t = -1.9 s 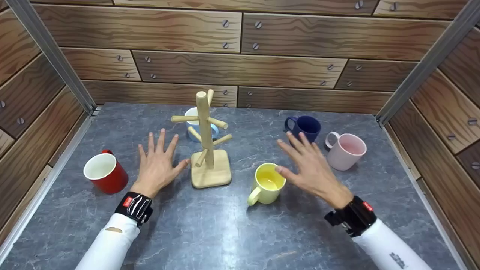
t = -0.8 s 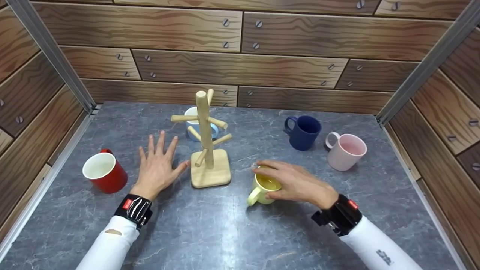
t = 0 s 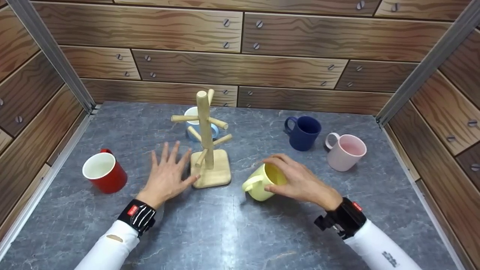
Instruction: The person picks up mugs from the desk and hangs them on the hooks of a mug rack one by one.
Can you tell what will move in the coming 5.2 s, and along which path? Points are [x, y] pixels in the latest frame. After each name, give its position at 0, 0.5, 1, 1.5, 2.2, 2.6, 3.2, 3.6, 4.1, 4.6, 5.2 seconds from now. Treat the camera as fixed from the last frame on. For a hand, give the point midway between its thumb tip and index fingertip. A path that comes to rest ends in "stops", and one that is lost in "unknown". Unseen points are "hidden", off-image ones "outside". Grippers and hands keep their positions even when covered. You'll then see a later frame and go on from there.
yellow mug: [263, 182] [257, 180] [245, 180] [241, 176] [239, 173] [228, 181] [213, 179] [207, 176] [207, 172] stops
left hand: [204, 166] [224, 182] [239, 185] [239, 184] [238, 180] [227, 186] [213, 183] [208, 181] [207, 176] stops
right hand: [270, 177] [268, 172] [259, 171] [257, 168] [255, 163] [247, 175] [234, 174] [227, 171] [227, 167] stops

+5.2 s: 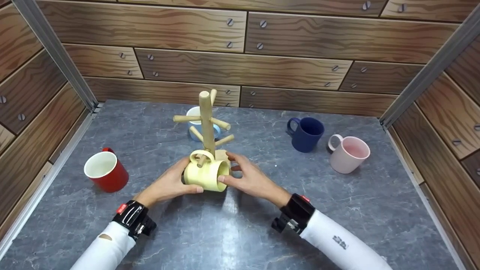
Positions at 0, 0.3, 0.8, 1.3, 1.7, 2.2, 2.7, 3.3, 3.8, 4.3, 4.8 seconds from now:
wooden mug rack: [209, 141] [209, 141] [209, 141] [209, 141] [210, 142] [218, 144] [227, 145] [230, 146] stops
left hand: [209, 174] [203, 168] [185, 138] [186, 121] [189, 120] [198, 116] [211, 110] [216, 109] [206, 122] [197, 142] [198, 148]
right hand: [231, 166] [238, 160] [243, 146] [241, 140] [239, 142] [248, 151] [255, 160] [259, 160] [293, 152] [326, 141] [351, 128]

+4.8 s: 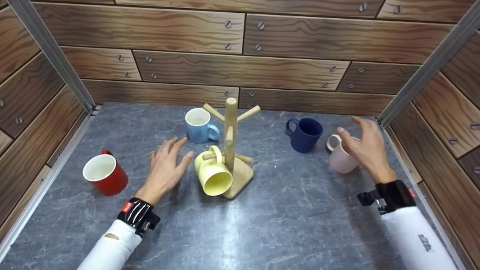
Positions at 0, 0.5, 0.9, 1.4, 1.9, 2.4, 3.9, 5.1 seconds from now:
pink mug: [342, 157] [342, 157] [339, 157] [339, 157] [340, 157] [339, 157] [321, 161] [277, 166]
left hand: [198, 149] [195, 152] [195, 154] [193, 156] [194, 157] [196, 159] [206, 152] [237, 161]
right hand: [350, 128] [349, 130] [344, 137] [344, 145] [345, 147] [346, 148] [325, 152] [288, 158]

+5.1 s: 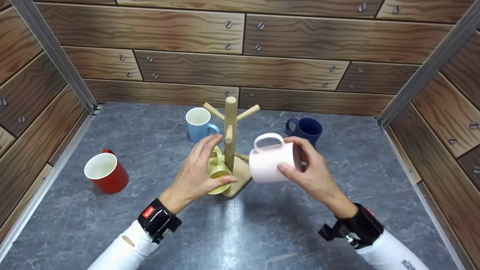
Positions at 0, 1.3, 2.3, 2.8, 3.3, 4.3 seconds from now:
pink mug: [273, 162] [253, 165] [236, 157] [236, 156] [236, 153] [230, 156]
left hand: [237, 160] [249, 176] [235, 170] [234, 170] [234, 167] [226, 159]
right hand: [287, 157] [268, 160] [250, 149] [251, 146] stops

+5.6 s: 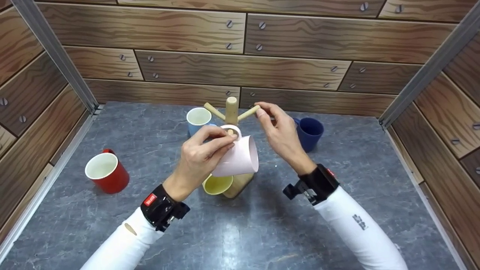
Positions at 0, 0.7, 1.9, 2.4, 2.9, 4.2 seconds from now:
wooden mug rack: [232, 120] [242, 132] [254, 139] stops
left hand: [242, 146] [239, 140] [241, 126] [240, 122] [224, 125] [207, 163]
right hand: [263, 113] [274, 120] [286, 137] [282, 141] [303, 128] [300, 121]

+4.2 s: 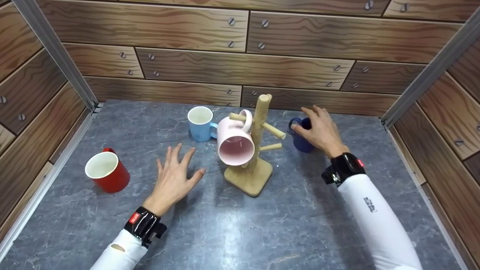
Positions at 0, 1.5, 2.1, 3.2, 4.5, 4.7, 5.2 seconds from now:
dark blue mug: [303, 137] [306, 136] [308, 138] [319, 154] [290, 195] [284, 198] [271, 198]
right hand: [302, 121] [305, 128] [309, 128] [321, 140] [292, 178] [285, 180] [273, 182]

